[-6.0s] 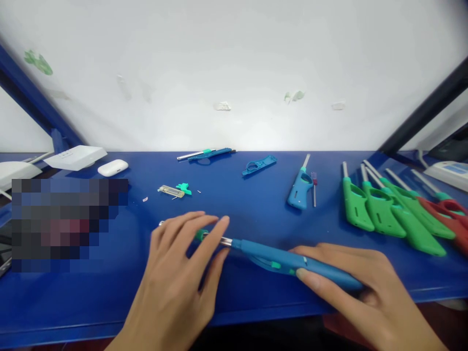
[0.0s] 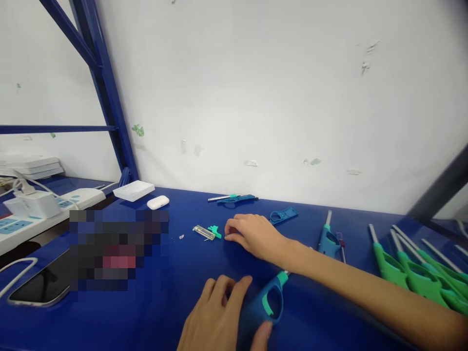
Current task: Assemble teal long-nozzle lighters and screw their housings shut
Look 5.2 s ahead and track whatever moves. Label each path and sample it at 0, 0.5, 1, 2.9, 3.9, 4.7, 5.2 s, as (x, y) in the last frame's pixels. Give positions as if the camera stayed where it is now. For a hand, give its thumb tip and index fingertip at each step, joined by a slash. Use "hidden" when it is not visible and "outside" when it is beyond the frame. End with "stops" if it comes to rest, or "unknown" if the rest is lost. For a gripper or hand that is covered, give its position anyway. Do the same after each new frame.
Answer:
teal long-nozzle lighter: hidden hidden hidden (263, 303) (265, 308) (269, 303) (275, 286)
tiny silver screw: hidden (232, 240) (241, 243) hidden hidden (253, 326) (253, 326)
right hand: (228, 243)/(228, 231) (233, 243)/(233, 234) (235, 239)/(239, 243) unknown

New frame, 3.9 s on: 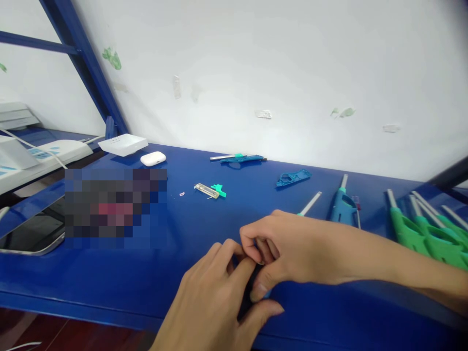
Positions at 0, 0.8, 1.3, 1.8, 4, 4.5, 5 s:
teal long-nozzle lighter: (272, 261) (276, 258) (287, 244) (282, 245) stops
small screwdriver with purple and red handle: (357, 210) (357, 210) (357, 210) (359, 208) hidden (311, 251) (320, 226)
left hand: (261, 296)/(260, 274) (259, 295)/(260, 261) (276, 286)/(263, 252) (260, 290)/(261, 247) (252, 279)/(259, 279) (252, 279)/(260, 283) (247, 267)/(261, 274)
right hand: (256, 297)/(265, 267) (282, 232)/(299, 249) (377, 206)/(383, 211) (344, 200)/(349, 198) unknown

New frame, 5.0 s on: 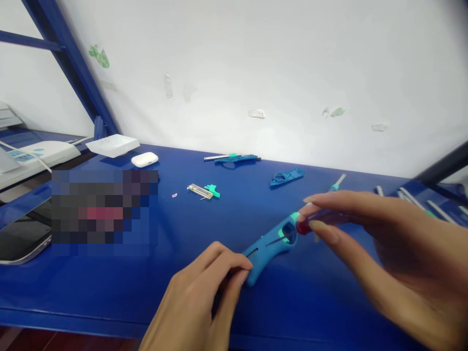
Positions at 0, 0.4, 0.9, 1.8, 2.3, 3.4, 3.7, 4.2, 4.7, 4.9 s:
teal long-nozzle lighter: (272, 245) (272, 246) (273, 244) (272, 243) (272, 243) (272, 243) (266, 246) (259, 253) (254, 261) (252, 262)
small screwdriver with purple and red handle: (303, 226) (303, 227) (299, 235) (291, 250) (290, 255) (285, 253) (281, 255) (272, 254) (267, 251) (265, 251)
left hand: (239, 269)/(253, 276) (237, 270)/(252, 273) (240, 269)/(255, 273) (237, 268)/(252, 276) (237, 269)/(251, 275) (236, 269)/(252, 271) (237, 269)/(253, 269) (239, 268)/(250, 272) (237, 265)/(249, 269) (236, 266)/(244, 271)

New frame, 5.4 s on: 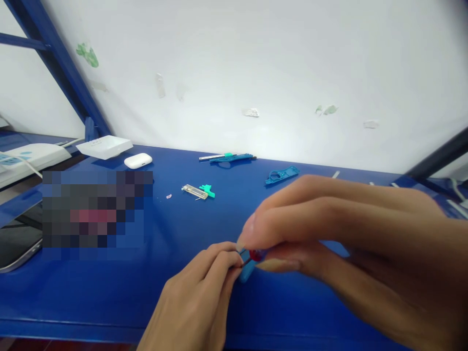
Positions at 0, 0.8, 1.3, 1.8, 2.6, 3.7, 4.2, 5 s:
teal long-nozzle lighter: (247, 265) (249, 254) (249, 265) (259, 241) hidden (254, 258) (257, 263) (253, 263)
small screwdriver with purple and red handle: (255, 254) (261, 256) (260, 244) (289, 239) (265, 237) (268, 252) (266, 234) (267, 244)
right hand: (260, 247)/(250, 256) (250, 277)/(262, 250) (258, 248)/(265, 248) (243, 249)/(278, 247) (244, 263)/(258, 242) (279, 243)/(267, 249) (262, 251)/(248, 220) (265, 244)/(276, 233)

